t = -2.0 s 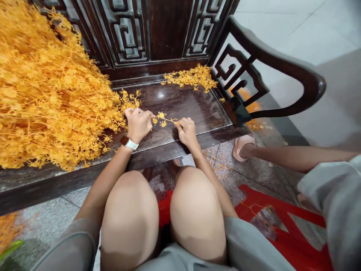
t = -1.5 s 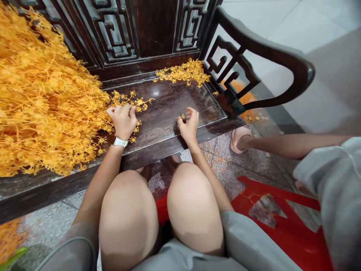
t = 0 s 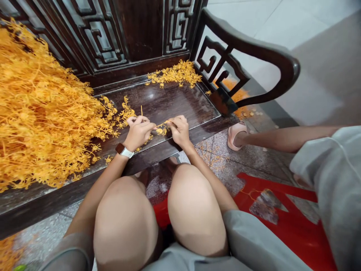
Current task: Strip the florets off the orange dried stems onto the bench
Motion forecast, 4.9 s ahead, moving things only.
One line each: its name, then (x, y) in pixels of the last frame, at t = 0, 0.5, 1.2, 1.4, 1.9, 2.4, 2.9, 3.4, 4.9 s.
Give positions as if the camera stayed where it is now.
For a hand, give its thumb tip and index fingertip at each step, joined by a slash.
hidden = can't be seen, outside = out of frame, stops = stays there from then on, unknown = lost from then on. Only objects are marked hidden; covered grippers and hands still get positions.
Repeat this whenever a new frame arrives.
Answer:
orange branched flower stem: (151, 126) (129, 115) (136, 117) (136, 116) (152, 128) (118, 117) (140, 126) (151, 127) (130, 122)
left hand: (152, 126)/(156, 131) (128, 114)/(131, 118) (132, 114)/(134, 118) (132, 113)/(134, 118) (154, 125)/(154, 130) (113, 113)/(118, 112) (141, 118)/(144, 112) (161, 131)/(162, 124) (133, 112)/(134, 106)
right hand: (167, 121)/(164, 124) (176, 116)/(175, 112) (172, 122)/(190, 102) (172, 121)/(180, 104) (159, 128)/(159, 124) (176, 117)/(173, 122) (167, 121)/(169, 128) (163, 123)/(163, 128) (148, 131)/(150, 133)

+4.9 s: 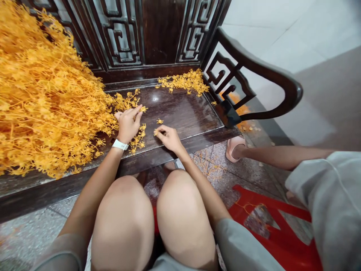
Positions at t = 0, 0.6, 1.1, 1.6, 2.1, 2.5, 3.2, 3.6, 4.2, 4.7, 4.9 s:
orange branched flower stem: (138, 122) (142, 123) (146, 127) (154, 132) (133, 122) (144, 122) (153, 134) (148, 140) (152, 142) (153, 137) (157, 139)
left hand: (142, 113)/(144, 107) (147, 116)/(148, 114) (153, 121)/(154, 119) (157, 129)/(160, 131) (136, 111)/(138, 113) (151, 119)/(153, 117) (154, 125)/(157, 117) (151, 121)/(150, 124) (155, 130)/(150, 132) (153, 124)/(151, 126) (154, 128)/(151, 129)
right hand: (154, 133)/(155, 135) (167, 130)/(165, 129) (166, 131)/(164, 124) (162, 133)/(165, 137) (165, 157)/(162, 156) (166, 128)/(163, 125) (173, 122)/(165, 124) (154, 138)/(157, 134) (157, 136)/(156, 135) (158, 132)/(158, 131) (162, 129)/(162, 132)

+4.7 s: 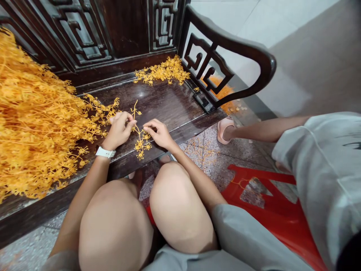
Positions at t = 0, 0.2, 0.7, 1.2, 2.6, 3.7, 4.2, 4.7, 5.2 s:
orange branched flower stem: (139, 134) (143, 135) (139, 133) (120, 111) (147, 127) (135, 106) (143, 126) (121, 107) (129, 117)
left hand: (136, 121)/(134, 123) (138, 124)/(136, 126) (137, 122)/(135, 128) (107, 106)/(106, 117) (141, 121)/(132, 130) (120, 107)/(126, 115) (131, 117)/(132, 121) (99, 102)/(100, 109) (117, 106)/(116, 113)
right hand: (143, 128)/(143, 127) (146, 124)/(147, 127) (147, 137)/(148, 138) (154, 149)/(152, 148) (160, 121)/(164, 123) (140, 126)/(138, 122) (133, 141)/(142, 146) (145, 152)/(141, 153) (153, 122)/(155, 120)

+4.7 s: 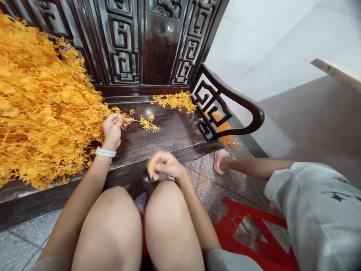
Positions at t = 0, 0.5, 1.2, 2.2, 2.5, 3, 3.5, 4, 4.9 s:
orange branched flower stem: (138, 120) (144, 131) (152, 135) (147, 132) (147, 132) (127, 120) (132, 121) (146, 130) (134, 123)
left hand: (122, 113)/(121, 118) (138, 120)/(133, 125) (150, 130)/(145, 134) (143, 124)/(141, 130) (144, 124)/(140, 130) (117, 112)/(113, 118) (123, 112)/(117, 119) (143, 123)/(138, 127) (124, 112)/(120, 119)
right hand: (157, 164)/(150, 164) (163, 139)/(164, 138) (173, 136)/(164, 135) (167, 135)/(168, 138) (172, 134)/(169, 136) (181, 138)/(174, 143) (174, 132)/(163, 134) (156, 141)/(156, 136) (170, 135)/(160, 139)

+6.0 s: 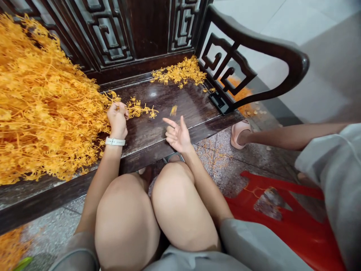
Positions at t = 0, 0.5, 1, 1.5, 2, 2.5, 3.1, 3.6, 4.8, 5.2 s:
orange branched flower stem: (137, 109) (144, 113) (143, 113) (142, 118) (139, 122) (149, 129) (150, 127) (137, 132) (137, 129) (144, 127)
left hand: (125, 100)/(122, 109) (138, 102)/(133, 110) (139, 102)/(133, 111) (133, 104)/(130, 111) (114, 102)/(118, 108) (134, 102)/(137, 116) (133, 100)/(137, 114) (121, 94)/(127, 113) (137, 109)/(135, 120) (150, 120)/(139, 125)
right hand: (170, 123)/(156, 130) (160, 125)/(161, 122) (162, 123)/(160, 125) (150, 153)/(153, 156) (172, 118)/(164, 120) (155, 128)/(155, 124) (163, 125)/(167, 126) (175, 120)/(176, 125) (156, 126)/(158, 127) (164, 119)/(170, 122)

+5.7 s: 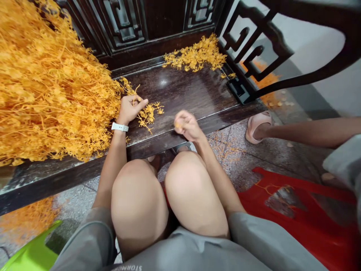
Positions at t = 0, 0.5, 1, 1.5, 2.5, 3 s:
orange branched flower stem: (147, 113) (153, 114) (155, 120) (158, 125) (145, 117) (152, 117)
left hand: (150, 100)/(143, 107) (158, 105)/(150, 110) (160, 114)/(155, 115) (165, 113)/(159, 114) (147, 99)/(141, 105) (151, 93)/(147, 103)
right hand: (175, 122)/(178, 120) (175, 107)/(174, 107) (163, 115)/(168, 119) (174, 136)/(172, 134) (169, 126)/(166, 128) (170, 116)/(170, 110)

